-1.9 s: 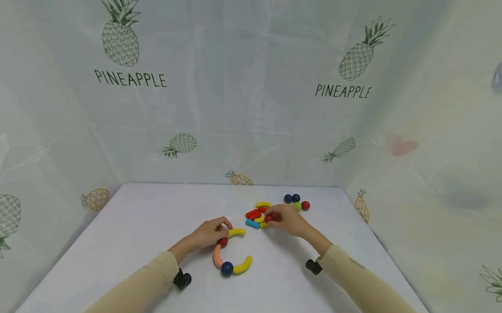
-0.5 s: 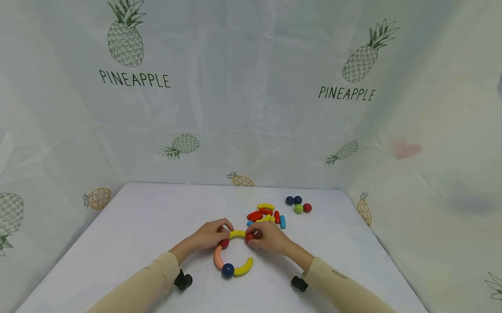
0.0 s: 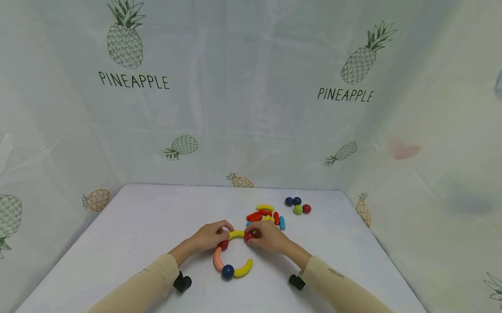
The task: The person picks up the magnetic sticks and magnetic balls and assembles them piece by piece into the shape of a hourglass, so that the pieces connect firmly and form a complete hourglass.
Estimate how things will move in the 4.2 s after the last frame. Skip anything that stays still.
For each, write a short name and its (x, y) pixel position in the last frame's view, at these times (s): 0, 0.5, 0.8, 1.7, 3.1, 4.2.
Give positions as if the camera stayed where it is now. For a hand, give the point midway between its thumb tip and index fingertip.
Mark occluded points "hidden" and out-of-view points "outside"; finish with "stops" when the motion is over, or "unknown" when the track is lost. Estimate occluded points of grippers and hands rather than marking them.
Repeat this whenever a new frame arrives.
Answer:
right hand: (246, 241) (253, 242) (254, 251) (248, 270) (250, 257) (252, 248)

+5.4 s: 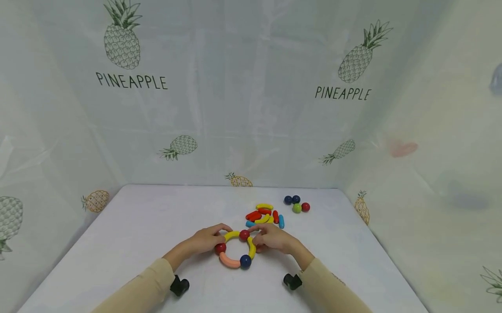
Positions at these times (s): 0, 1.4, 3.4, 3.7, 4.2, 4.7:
short blue magnetic stick: (281, 221) (281, 221) (273, 227) (262, 227) (251, 222) (245, 225)
right hand: (250, 242) (282, 221) (272, 232) (261, 231) (251, 228) (246, 227)

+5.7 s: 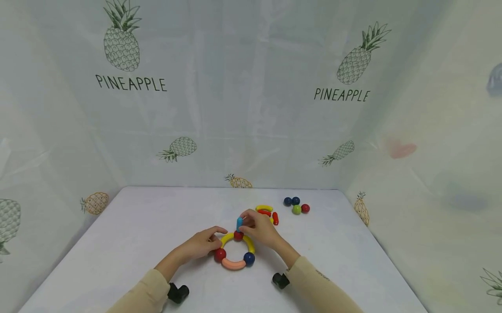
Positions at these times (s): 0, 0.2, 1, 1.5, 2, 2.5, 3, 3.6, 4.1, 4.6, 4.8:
red magnetic ball: (238, 236) (238, 236) (233, 236) (232, 237) (232, 237) (233, 237) (232, 237) (229, 237) stops
short blue magnetic stick: (239, 224) (238, 224) (232, 225) (232, 226) (232, 226) (233, 225) (232, 225) stops
short red magnetic stick: (275, 218) (275, 218) (275, 218) (275, 218) (275, 218) (275, 218) (275, 218) (276, 221) (276, 225) (275, 229) (276, 230)
left hand: (223, 243) (224, 244) (226, 250) (227, 247) (230, 232) (234, 231) (233, 232) (230, 232) stops
right hand: (240, 227) (238, 226) (232, 228) (232, 228) (235, 229) (260, 219) (277, 219) (277, 224) (277, 230) (276, 233) (276, 234)

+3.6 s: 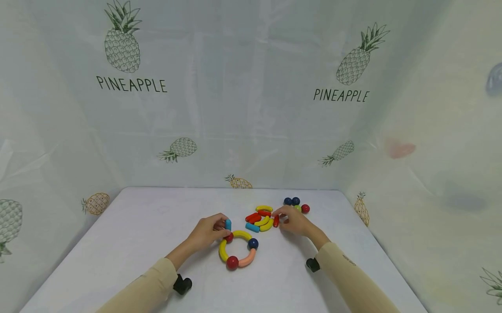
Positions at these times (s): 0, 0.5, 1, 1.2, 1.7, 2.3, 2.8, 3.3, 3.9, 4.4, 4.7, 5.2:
short red magnetic stick: (276, 221) (276, 225) (275, 229) (276, 230) (266, 224) (255, 232) (253, 232) (252, 229) stops
right hand: (277, 224) (277, 230) (276, 233) (276, 234) (265, 230) (254, 236) (252, 238) (251, 235) (251, 232) (251, 232) (258, 228) (268, 225)

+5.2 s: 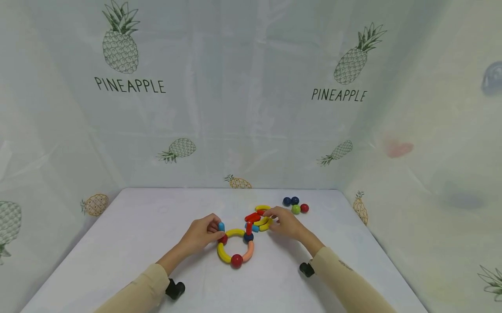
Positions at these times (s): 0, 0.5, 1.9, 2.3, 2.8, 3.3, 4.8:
short blue magnetic stick: (254, 228) (254, 228) (260, 226) (260, 225) (262, 225) (258, 228) (234, 249)
right hand: (267, 225) (254, 230) (262, 230) (262, 229) (264, 230) (259, 235) (233, 255)

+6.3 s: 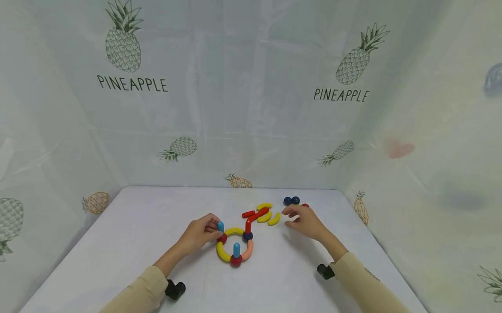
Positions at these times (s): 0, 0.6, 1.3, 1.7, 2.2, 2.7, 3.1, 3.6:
green magnetic ball: hidden (296, 210) (292, 216) (286, 213) (263, 210) (251, 214) (248, 215) (247, 217)
right hand: (286, 222) (297, 214) (293, 220) (286, 216) (263, 214) (250, 218) (248, 219) (246, 221)

